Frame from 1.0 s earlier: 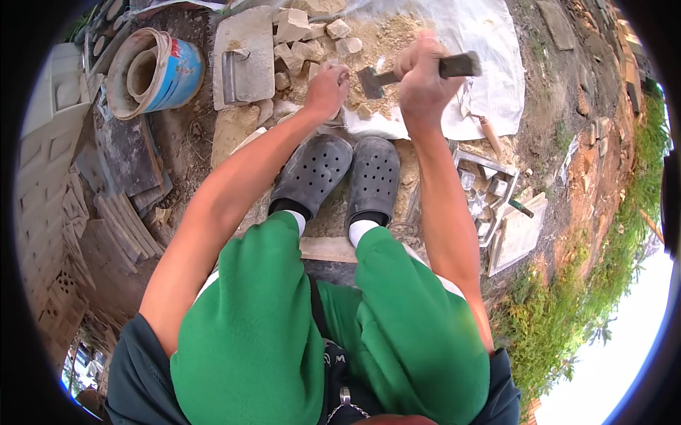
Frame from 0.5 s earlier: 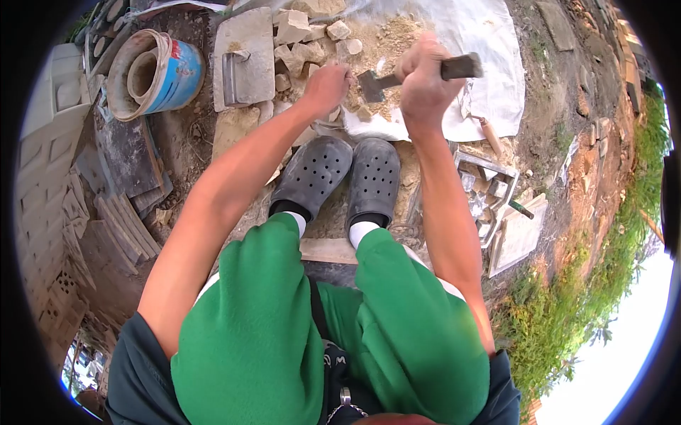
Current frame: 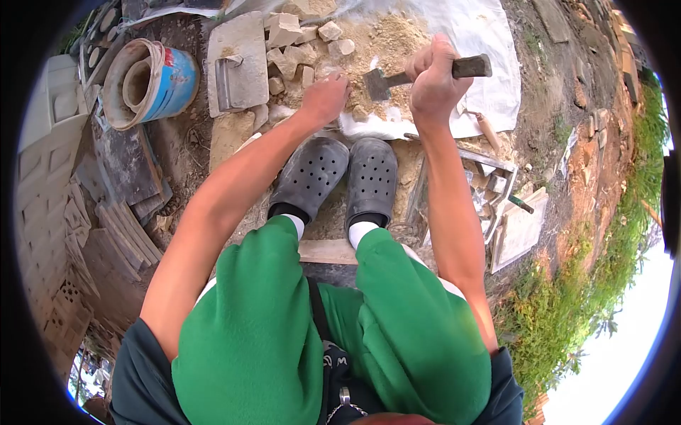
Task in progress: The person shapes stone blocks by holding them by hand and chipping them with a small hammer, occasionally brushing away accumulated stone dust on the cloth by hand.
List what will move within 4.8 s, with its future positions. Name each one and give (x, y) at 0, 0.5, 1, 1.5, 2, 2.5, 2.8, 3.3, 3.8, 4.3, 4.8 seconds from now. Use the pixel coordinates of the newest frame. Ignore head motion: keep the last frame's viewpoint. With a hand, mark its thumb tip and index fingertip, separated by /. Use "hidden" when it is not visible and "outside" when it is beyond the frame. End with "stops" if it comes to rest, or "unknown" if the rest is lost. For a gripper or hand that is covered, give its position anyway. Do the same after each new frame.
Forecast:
small hammer with dark handle: (417, 75) (400, 77) (402, 88) (406, 70) (397, 83) (433, 107) (440, 109) (424, 87) (425, 78) (411, 87) (419, 77)
left hand: (348, 89)/(344, 87) (350, 94)/(348, 83) (354, 92)/(350, 91) (351, 92)/(347, 87) (337, 95)/(335, 86) (342, 98)/(343, 83) (356, 87)/(358, 75) (353, 90)/(350, 86) (345, 85)/(347, 79) (346, 87)/(344, 82) (347, 89)/(351, 84)
right hand: (441, 37)/(427, 72) (404, 38)/(396, 71) (412, 56)/(397, 86) (417, 32)/(403, 63) (403, 50)/(392, 79) (459, 77)/(450, 111) (464, 79)/(455, 112) (438, 52)/(421, 85) (447, 37)/(436, 75) (441, 51)/(423, 86) (438, 34)/(429, 73)

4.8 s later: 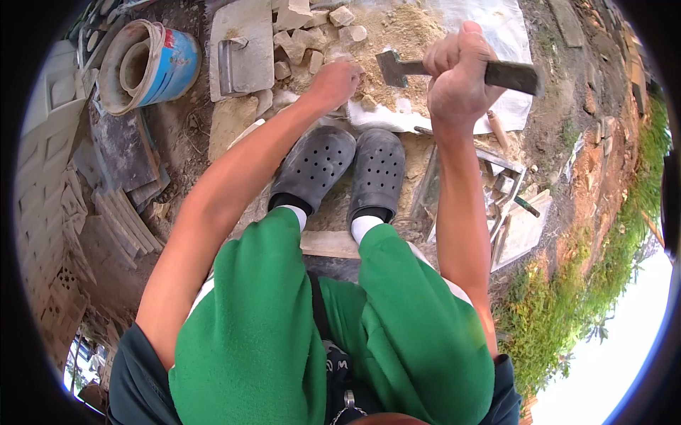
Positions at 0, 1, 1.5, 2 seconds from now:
small hammer with dark handle: (445, 70) (472, 100) (467, 103) (458, 91)
small beige stone block: hidden (327, 100) (327, 100) (364, 93)
left hand: (357, 77)/(361, 72) (390, 112)/(389, 97) (376, 103)/(373, 101) (369, 78)/(367, 76)
right hand: (469, 27)/(455, 67) (508, 76)/(498, 108) (500, 77)/(488, 108) (482, 57)/(471, 88)

